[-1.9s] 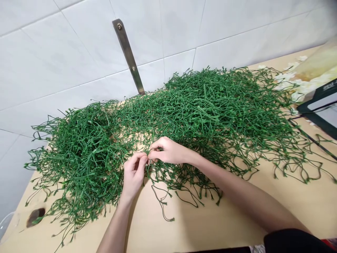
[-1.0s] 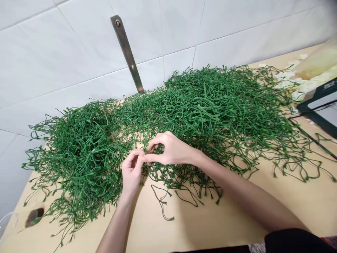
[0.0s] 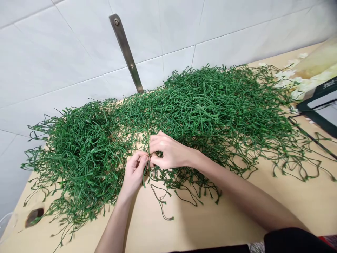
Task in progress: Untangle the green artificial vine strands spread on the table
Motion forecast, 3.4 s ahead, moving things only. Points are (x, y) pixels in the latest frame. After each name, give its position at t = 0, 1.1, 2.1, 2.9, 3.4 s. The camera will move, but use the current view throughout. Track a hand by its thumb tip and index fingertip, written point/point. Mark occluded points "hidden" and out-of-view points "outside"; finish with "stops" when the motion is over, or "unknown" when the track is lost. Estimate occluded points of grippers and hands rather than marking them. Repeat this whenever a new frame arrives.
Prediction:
green artificial vine strand: (148, 157) (144, 148) (140, 151) (136, 151) (137, 150)
left hand: (149, 155)/(150, 161) (145, 156)/(146, 155) (144, 157)/(146, 157) (140, 155)/(141, 157) (144, 155)/(142, 157)
right hand: (153, 155)/(158, 163) (150, 157)/(152, 161) (152, 160)/(158, 165) (147, 157)/(151, 163) (147, 159)/(154, 163)

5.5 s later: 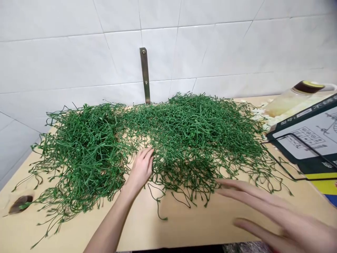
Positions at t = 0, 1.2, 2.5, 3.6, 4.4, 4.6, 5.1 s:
green artificial vine strand: (151, 151) (115, 132) hidden hidden hidden hidden hidden
green artificial vine strand: hidden hidden (172, 123) (153, 136) (156, 139) stops
left hand: (152, 157)/(156, 149) (116, 134)/(122, 131) (135, 136)/(135, 135) (150, 137)/(151, 136) (154, 139)/(156, 139) (152, 139)/(158, 140) (150, 140)/(154, 140)
right hand: (220, 218)/(203, 188) (153, 152)/(150, 148) (165, 123)/(164, 123) (159, 136)/(154, 131) (158, 140)/(160, 144) (158, 142)/(158, 139) (156, 142)/(157, 142)

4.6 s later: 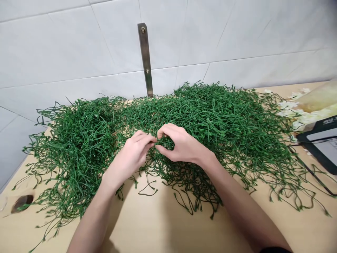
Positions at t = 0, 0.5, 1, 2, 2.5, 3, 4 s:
left hand: (152, 144)/(158, 144) (150, 143)/(155, 143) (151, 145)/(154, 148) (154, 140)/(155, 143) (161, 141)/(159, 146) (164, 142)/(161, 146) (159, 143)/(157, 151)
right hand: (159, 146)/(159, 144) (157, 146)/(158, 145) (159, 147)/(164, 153) (155, 141)/(157, 143) (160, 139)/(159, 144) (171, 132)/(161, 139) (163, 143)/(168, 147)

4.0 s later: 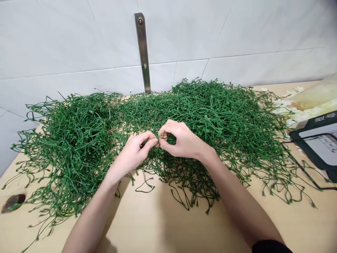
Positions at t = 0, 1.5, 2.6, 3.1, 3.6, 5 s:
green artificial vine strand: (158, 142) (151, 137) (155, 136) (158, 136) (162, 138) (152, 133)
left hand: (157, 140)/(154, 148) (151, 134)/(145, 149) (154, 135)/(151, 148) (156, 138)/(150, 151) (155, 139)/(152, 151) (151, 133)/(150, 140)
right hand: (161, 140)/(165, 144) (154, 136)/(155, 125) (165, 133)/(157, 140) (157, 141)/(158, 145) (162, 143)/(167, 150) (156, 135)/(154, 141)

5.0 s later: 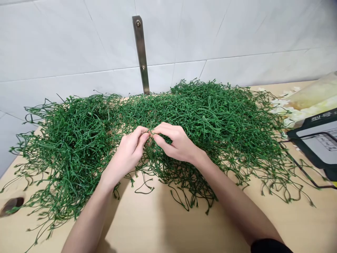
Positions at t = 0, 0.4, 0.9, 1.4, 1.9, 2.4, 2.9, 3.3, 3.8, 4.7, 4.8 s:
green artificial vine strand: (151, 134) (154, 138) (150, 138) (148, 135) (155, 134) (162, 136) (160, 138) (148, 132) (154, 135) (150, 134) (151, 134)
left hand: (149, 134)/(149, 141) (152, 137)/(145, 150) (147, 131)/(147, 144) (152, 135)/(147, 139) (150, 138)/(149, 140) (151, 140)/(151, 144) (150, 140)/(150, 145) (147, 135)/(146, 138) (151, 140)/(151, 143) (147, 137)/(148, 140) (148, 137)/(148, 141)
right hand: (155, 136)/(152, 142) (156, 141)/(156, 149) (161, 134)/(157, 138) (153, 141)/(146, 137) (155, 141)/(157, 144) (159, 141)/(159, 149) (160, 139)/(158, 150) (151, 140)/(147, 134) (155, 140)/(155, 141) (154, 135)/(148, 135) (156, 134)/(151, 135)

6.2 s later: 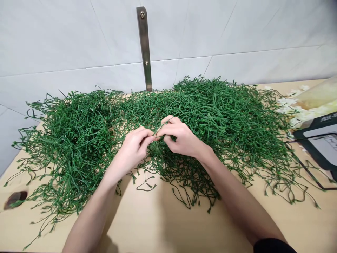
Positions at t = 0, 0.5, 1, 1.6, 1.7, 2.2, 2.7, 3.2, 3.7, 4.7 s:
green artificial vine strand: (157, 133) (159, 132) (157, 131) (155, 135) (155, 135) (160, 136) (164, 137) (169, 137) (167, 140) (153, 129)
left hand: (154, 137)/(153, 145) (155, 137)/(155, 144) (153, 138)/(152, 146) (154, 136)/(150, 136) (154, 136)/(150, 135) (154, 141)/(154, 145) (152, 142)/(154, 143) (155, 142)/(158, 142) (150, 143)/(155, 150) (151, 134)/(143, 145)
right hand: (165, 136)/(155, 142) (160, 136)/(159, 143) (162, 136)/(158, 143) (155, 142)/(152, 140) (155, 142)/(153, 140) (156, 147)/(163, 147) (159, 143)/(169, 146) (162, 140)/(174, 145) (162, 144)/(168, 150) (155, 138)/(151, 138)

